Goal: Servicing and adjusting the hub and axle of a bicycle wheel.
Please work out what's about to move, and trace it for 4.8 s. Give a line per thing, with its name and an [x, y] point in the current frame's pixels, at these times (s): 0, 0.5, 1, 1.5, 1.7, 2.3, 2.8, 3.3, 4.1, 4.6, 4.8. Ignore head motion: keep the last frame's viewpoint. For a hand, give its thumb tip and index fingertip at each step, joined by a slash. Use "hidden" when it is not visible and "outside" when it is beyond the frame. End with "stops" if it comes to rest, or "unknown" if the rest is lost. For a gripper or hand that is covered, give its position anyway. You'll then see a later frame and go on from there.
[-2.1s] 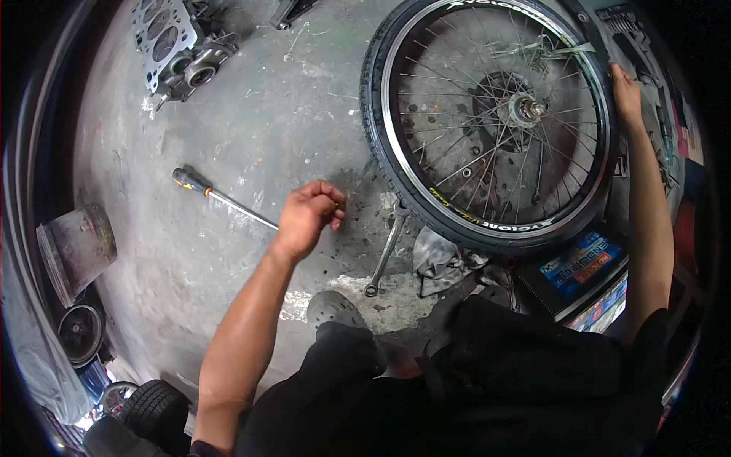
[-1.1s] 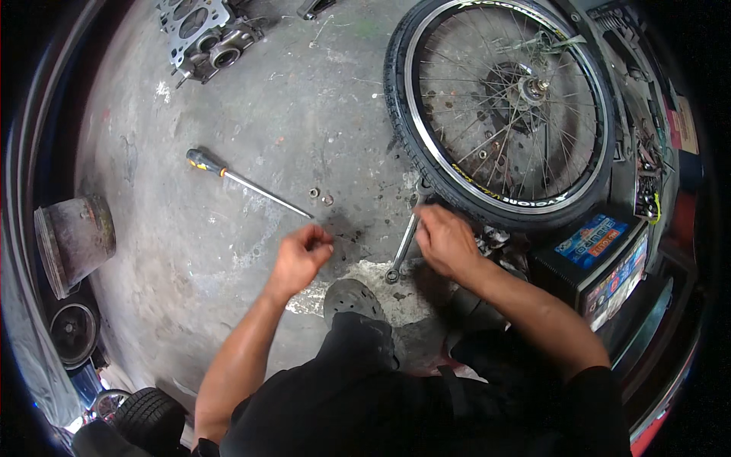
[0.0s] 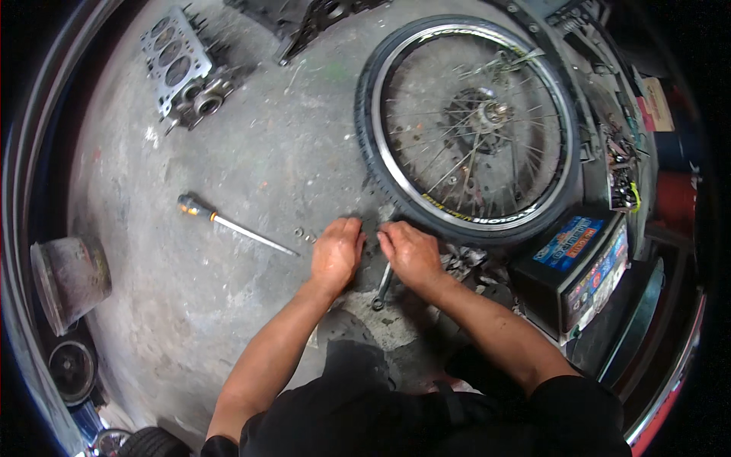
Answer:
bicycle wheel with black tire: [482, 118] [482, 118] [482, 118] [482, 118] [483, 117] [490, 109] [413, 151] [388, 163] [397, 166] [398, 167] [405, 168]
left hand: [367, 235]/[362, 223] [352, 240]/[355, 231] [340, 227]/[343, 221] [363, 207]/[358, 208] [370, 196]/[361, 188] [331, 199]/[333, 201] [278, 226]/[281, 221] [279, 226]/[290, 239] [317, 247]/[326, 251] [318, 250]/[327, 255] [323, 253]/[330, 258]
right hand: [383, 236]/[387, 230] [388, 235]/[394, 232] [374, 217]/[380, 211] [400, 248]/[408, 206] [432, 241]/[439, 199] [422, 221]/[439, 182] [364, 302]/[374, 259] [412, 143]/[442, 140] [431, 148]/[448, 138] [436, 145]/[454, 150] [450, 155]/[462, 145]

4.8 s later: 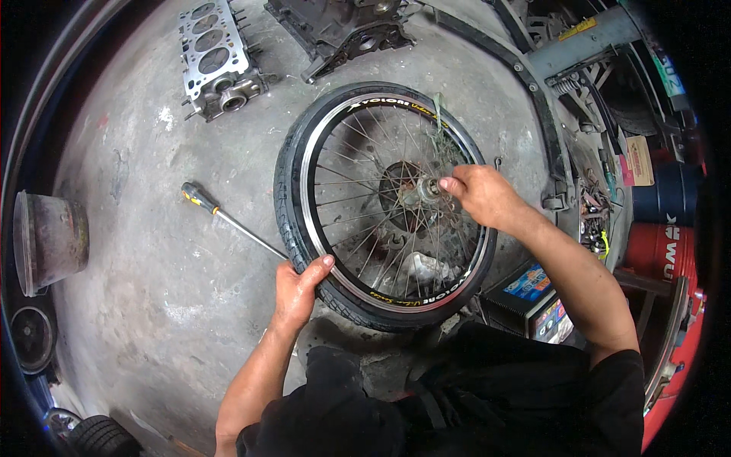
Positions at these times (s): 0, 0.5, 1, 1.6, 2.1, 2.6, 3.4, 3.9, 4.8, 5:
bicycle wheel with black tire: [411, 194] [416, 199] [427, 212] [492, 196] [498, 196] [504, 198] [499, 198] [451, 209] [519, 198] [514, 187]
left hand: [329, 258]/[331, 265] [364, 273]/[361, 275] [389, 403]/[421, 341] [382, 192]/[390, 204] [352, 215]/[356, 208] [359, 223]/[351, 202] [450, 200]/[424, 188] [411, 192]/[415, 187] [441, 210]/[441, 209] [438, 212]/[440, 202]
right hand: [450, 189]/[460, 183] [474, 172]/[490, 179] [503, 192]/[510, 207] [536, 194]/[526, 197] [543, 197]/[542, 201] [545, 176]/[540, 171] [534, 204]/[523, 193] [523, 185]/[524, 214] [562, 179]/[556, 195] [542, 181]/[542, 188]

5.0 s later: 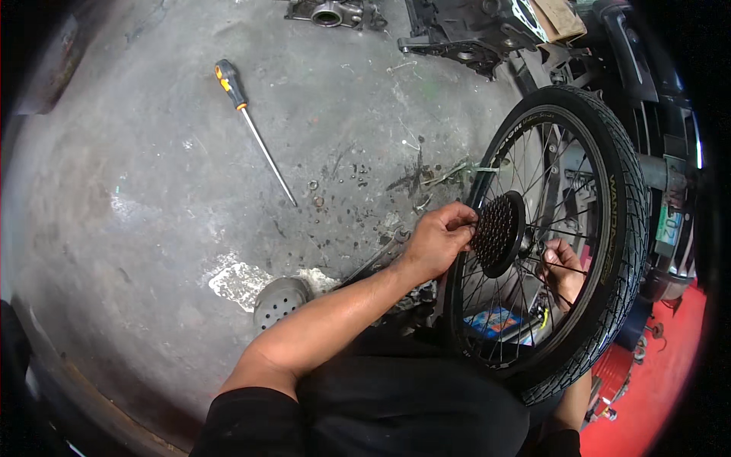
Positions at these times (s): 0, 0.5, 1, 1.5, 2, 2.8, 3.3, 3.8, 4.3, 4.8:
bicycle wheel with black tire: [523, 240] [531, 245] [530, 245] [533, 247] [534, 240] [610, 252] [619, 256] [621, 263] [626, 264] [627, 271]
screwdriver with black and yellow handle: [254, 130] [254, 130] [254, 130] [254, 130] [254, 130] [264, 138] [516, 227] [375, 226] [405, 228] [405, 228]
silver combination wrench: [371, 262] [371, 262] [371, 262] [371, 262] [371, 262] [371, 262] [371, 262] [371, 262] [365, 255] [359, 271]
left hand: [474, 229]/[478, 221] [482, 228]/[484, 229] [485, 226]/[485, 225] [513, 268]/[502, 199] [507, 261]/[499, 192] [242, 120]/[253, 106] [414, 235]/[419, 221] [313, 225]/[312, 218] [354, 273]/[353, 266] [363, 278]/[361, 271]
right hand: [553, 247]/[548, 252] [564, 250]/[556, 261] [568, 247]/[557, 259] [559, 257]/[555, 266] [635, 231]/[623, 220] [639, 325]/[634, 300] [635, 333]/[630, 298] stops

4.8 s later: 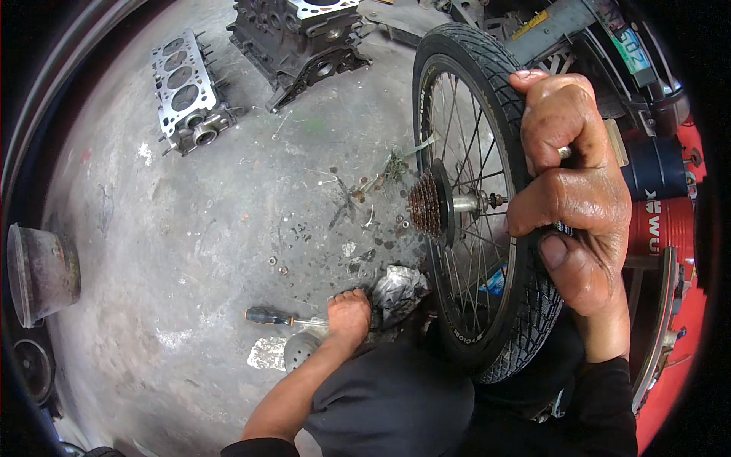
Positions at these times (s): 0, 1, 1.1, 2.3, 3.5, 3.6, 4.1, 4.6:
bicycle wheel with black tire: [468, 203] [473, 193] [473, 198] [467, 189] [464, 194] [467, 194] [461, 187] [460, 185]
silver combination wrench: [356, 299] [401, 254] [402, 256] [375, 225] [393, 253] [391, 241] [380, 221] [403, 223]
left hand: [362, 304]/[358, 299] [375, 269]/[401, 232] [374, 265]/[399, 227] [382, 232]/[377, 228] [392, 260]/[398, 229] [395, 256]/[398, 228] [398, 239]/[390, 219] [409, 234]/[401, 212]
right hand: [538, 283]/[535, 218] [543, 287]/[537, 226] [541, 287]/[536, 226] [535, 280]/[530, 222] [539, 288]/[534, 226] [539, 288]/[533, 226] [545, 279]/[535, 220] [551, 266]/[540, 212]

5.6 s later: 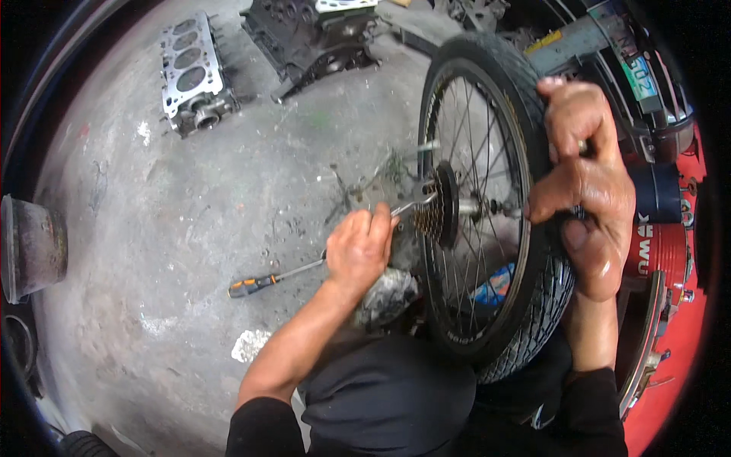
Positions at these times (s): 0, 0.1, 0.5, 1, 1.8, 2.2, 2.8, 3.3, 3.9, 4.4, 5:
bicycle wheel with black tire: [472, 207] [474, 208] [469, 204] [467, 210] [487, 204] [499, 203] [551, 207] [452, 176] [409, 241] [394, 248] [395, 249]
silver combination wrench: [388, 217] [403, 246] [406, 257] [406, 258] [315, 264] [327, 277] stops
left hand: [403, 244]/[397, 223] [402, 249]/[397, 229] [415, 257]/[407, 236] [413, 263]/[405, 245] [320, 268]/[314, 264] [343, 277]/[336, 257] [499, 209]/[485, 128] [382, 212]/[347, 167] [320, 301]/[299, 283] [309, 300]/[299, 296] [305, 300]/[295, 296]
right hand: [566, 268]/[551, 215] [570, 270]/[555, 220] [570, 269]/[555, 212] [566, 270]/[552, 220] [634, 201]/[612, 171] [656, 202]/[643, 194] [607, 75]/[599, 94] [492, 250]/[499, 227] [438, 226]/[443, 212] [425, 250]/[427, 238] [419, 241]/[435, 242]

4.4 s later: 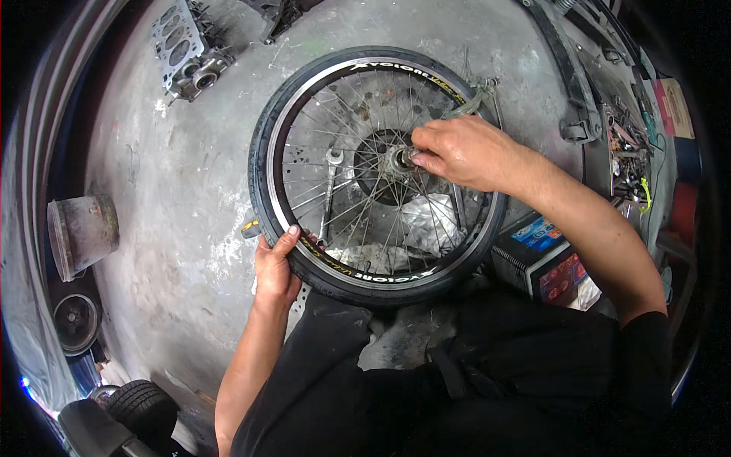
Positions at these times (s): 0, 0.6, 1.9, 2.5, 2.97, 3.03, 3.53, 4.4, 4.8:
bicycle wheel with black tire: [389, 165] [392, 166] [408, 173] [402, 165] [401, 165] [399, 165] [406, 163] [411, 164] [392, 191]
left hand: [298, 228]/[294, 226] [296, 229]/[291, 225] [386, 174]/[397, 154] [379, 162]/[364, 154] [380, 168]/[366, 157] [365, 172]/[354, 160] [376, 167]/[366, 157] [317, 207]/[298, 233] [279, 239]/[273, 272]
right hand: [425, 164]/[428, 149] [411, 151]/[441, 155] [428, 148]/[436, 138] [424, 191]/[442, 186] [423, 190]/[438, 188] [423, 190]/[437, 188] [424, 170]/[435, 151] [508, 100]/[494, 105] [481, 94]/[445, 111]

